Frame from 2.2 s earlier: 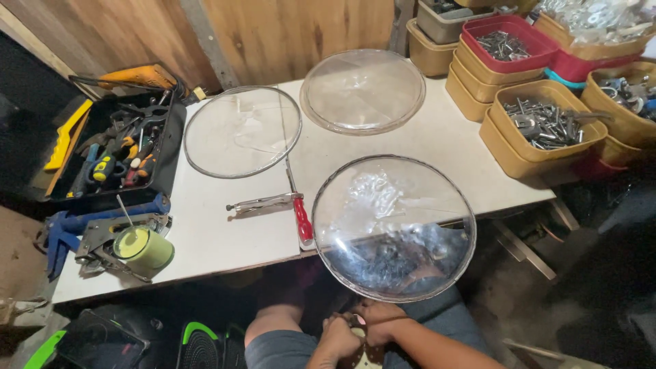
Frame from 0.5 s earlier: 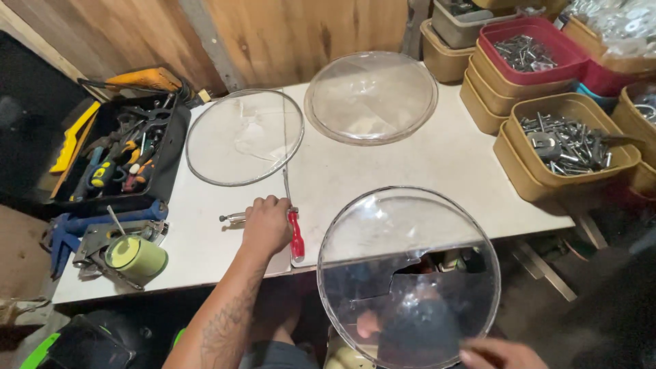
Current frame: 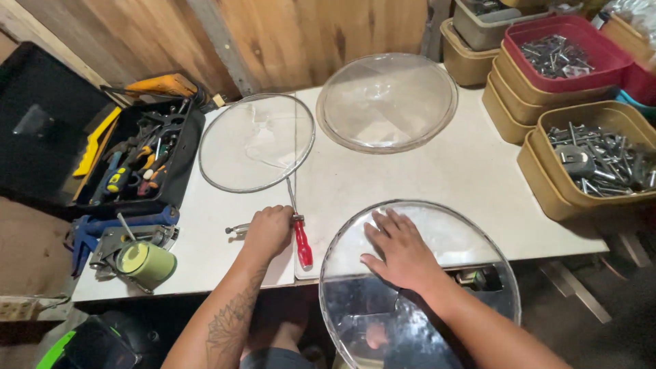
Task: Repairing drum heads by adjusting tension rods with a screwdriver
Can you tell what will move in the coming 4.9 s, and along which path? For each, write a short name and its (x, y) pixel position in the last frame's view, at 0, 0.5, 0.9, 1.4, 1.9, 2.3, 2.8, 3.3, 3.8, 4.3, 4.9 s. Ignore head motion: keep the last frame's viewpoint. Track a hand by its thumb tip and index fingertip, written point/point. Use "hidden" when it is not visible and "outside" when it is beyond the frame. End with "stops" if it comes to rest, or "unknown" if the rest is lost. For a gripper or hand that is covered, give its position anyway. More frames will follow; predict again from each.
torn clear drum head with metal rim: (419, 292) (415, 303) (415, 309) (403, 314) stops
red-handled screwdriver clamped in locking pliers: (296, 221) (306, 202) (338, 237) (350, 261) (351, 262) (353, 260) (355, 250) (353, 247) (348, 256) (354, 255) (355, 252)
left hand: (287, 226)/(288, 221) (310, 206)/(309, 200) (350, 248)/(334, 240) (354, 255)/(358, 243) (354, 248)/(358, 239) (355, 249)/(357, 242) (354, 251)/(350, 247) (356, 243)/(354, 238) (352, 250)/(352, 243) (355, 250)/(357, 243) (359, 245)/(363, 237)
right hand: (362, 259)/(364, 227) (351, 284)/(348, 253) (343, 287)/(343, 256) (341, 288)/(346, 256) (343, 292)/(347, 261) (340, 290)/(344, 254) (335, 284)/(345, 243) (337, 284)/(346, 240) (336, 283)/(343, 242) (339, 282)/(343, 248) (342, 283)/(340, 245)

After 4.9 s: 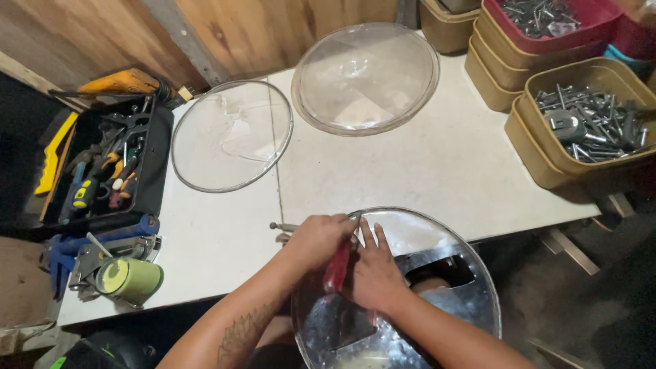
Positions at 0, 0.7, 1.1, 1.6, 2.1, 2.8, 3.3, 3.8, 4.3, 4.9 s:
red-handled screwdriver clamped in locking pliers: (345, 244) (348, 239) (351, 249) (353, 242) (356, 248) (358, 241) (356, 242) (361, 237) (363, 244) (366, 243)
left hand: (349, 238)/(352, 229) (350, 237)/(345, 234) (351, 243)/(354, 236) (353, 238)/(356, 229) (354, 247)/(356, 237) (358, 238)/(358, 232) (352, 240)/(361, 227) (364, 238)/(359, 229) (360, 241)/(366, 232) (363, 241)/(368, 231)
right hand: (335, 279)/(329, 240) (337, 285)/(332, 240) (326, 275)/(331, 238) (322, 278)/(332, 235) (323, 278)/(328, 238) (321, 278)/(338, 232) (323, 277)/(329, 236) stops

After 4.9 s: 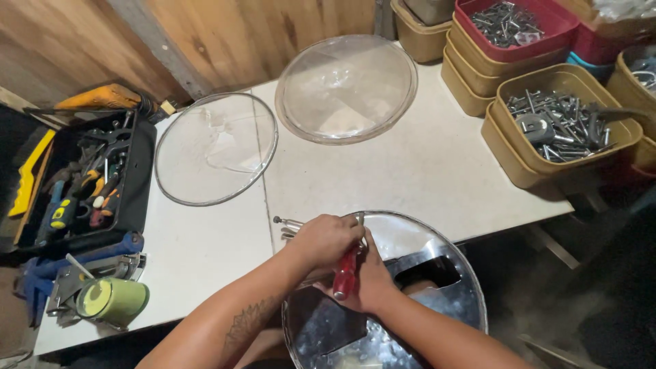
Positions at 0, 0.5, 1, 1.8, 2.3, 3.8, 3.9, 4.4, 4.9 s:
torn clear drum head with metal rim: (384, 302) (383, 301) (385, 301) (403, 303) (402, 304) (401, 305) (402, 304) (401, 307) (400, 319)
red-handled screwdriver clamped in locking pliers: (354, 249) (354, 239) (358, 248) (345, 243) (351, 253) (350, 241) (356, 250) (356, 250) (346, 260)
left hand: (350, 247)/(355, 237) (353, 235)/(352, 228) (350, 251)/(357, 239) (344, 242)/(344, 237) (348, 247)/(350, 239) (351, 246)/(353, 236) (351, 258)/(355, 240) (354, 250)/(354, 237) (342, 254)/(344, 248)
right hand: (316, 284)/(318, 243) (314, 282)/(321, 238) (315, 283)/(319, 243) (330, 307)/(318, 259) (329, 303)/(330, 266) (328, 302)/(328, 247) (329, 302)/(331, 256) (324, 301)/(330, 258) (327, 310)/(332, 264)

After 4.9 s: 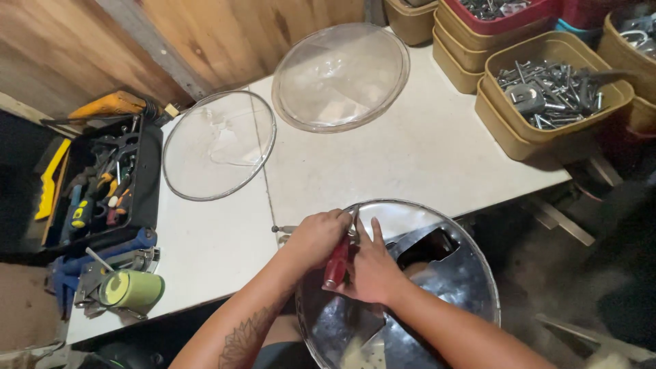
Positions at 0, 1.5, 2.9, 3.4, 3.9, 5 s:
red-handled screwdriver clamped in locking pliers: (344, 241) (342, 240) (350, 234) stops
left hand: (340, 235)/(342, 229) (344, 242)/(343, 228) (347, 233)/(349, 226) (339, 244)/(346, 230) (346, 227)/(344, 225) (350, 225)/(350, 223)
right hand: (328, 287)/(331, 246) (325, 286)/(325, 248) (326, 287)/(325, 242) (325, 286)/(322, 233) (325, 286)/(324, 241) (325, 285)/(332, 243)

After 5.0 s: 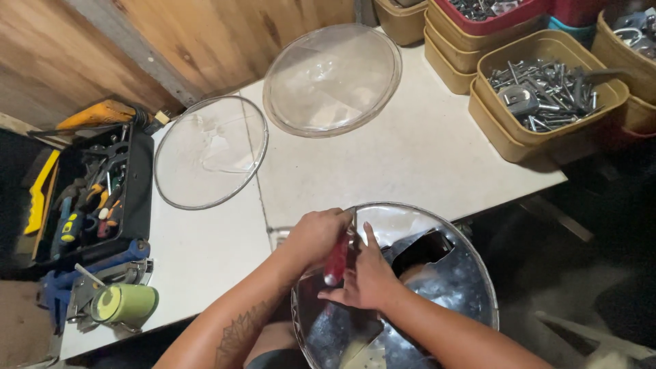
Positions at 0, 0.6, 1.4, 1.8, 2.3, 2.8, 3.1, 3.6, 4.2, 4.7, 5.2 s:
torn clear drum head with metal rim: (395, 295) (395, 295) (394, 295) (394, 294) (394, 294) (394, 294) (395, 294) (393, 293) (394, 291) (393, 291) (405, 232)
red-handled screwdriver clamped in locking pliers: (344, 238) (343, 232) (348, 237) (349, 239) (348, 232) (353, 235) (354, 230) (355, 239) (357, 242) (338, 235) (249, 221)
left hand: (343, 234)/(343, 231) (338, 242)/(338, 233) (348, 234)/(349, 233) (345, 243)/(351, 227) (344, 235)/(346, 231) (350, 242)/(354, 228) (344, 251)/(351, 231) (352, 242)/(355, 228) (356, 247)/(359, 231) (339, 231)/(341, 222) (251, 230)/(236, 208)
right hand: (319, 296)/(326, 251) (318, 297)/(326, 265) (317, 296)/(322, 239) (318, 296)/(322, 241) (317, 295)/(323, 235) (320, 296)/(330, 233) (319, 294)/(331, 234) (318, 295)/(325, 245) (321, 295)/(324, 247) (321, 298)/(320, 249) (343, 207)/(347, 184)

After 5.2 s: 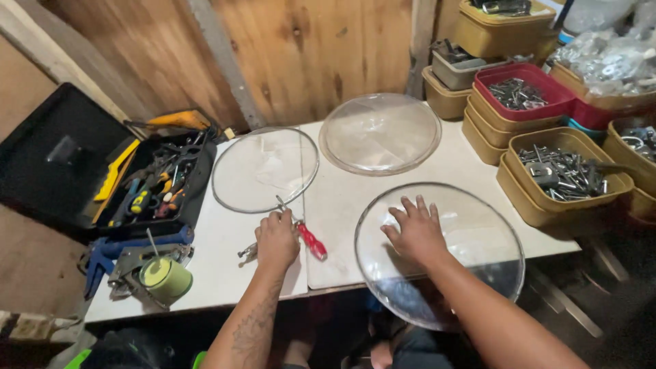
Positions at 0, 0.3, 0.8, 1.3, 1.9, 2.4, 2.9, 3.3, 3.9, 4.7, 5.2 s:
left hand: (296, 235)/(289, 213) (334, 309)/(328, 280) (339, 321)/(333, 275) (330, 296)/(323, 250) (336, 315)/(334, 275) (338, 318)/(331, 272) (341, 316)/(336, 269) (338, 318)/(333, 272) (341, 319)/(337, 274) (340, 323)/(335, 276) (342, 315)/(333, 271)
right hand: (385, 228)/(389, 211) (380, 347)/(376, 329) (350, 321)/(348, 277) (356, 333)/(350, 278) (343, 303)/(345, 263) (352, 317)/(345, 272) (357, 330)/(347, 275) (358, 329)/(346, 277) (347, 304)/(347, 258) (341, 291)/(343, 253) (354, 318)/(347, 274)

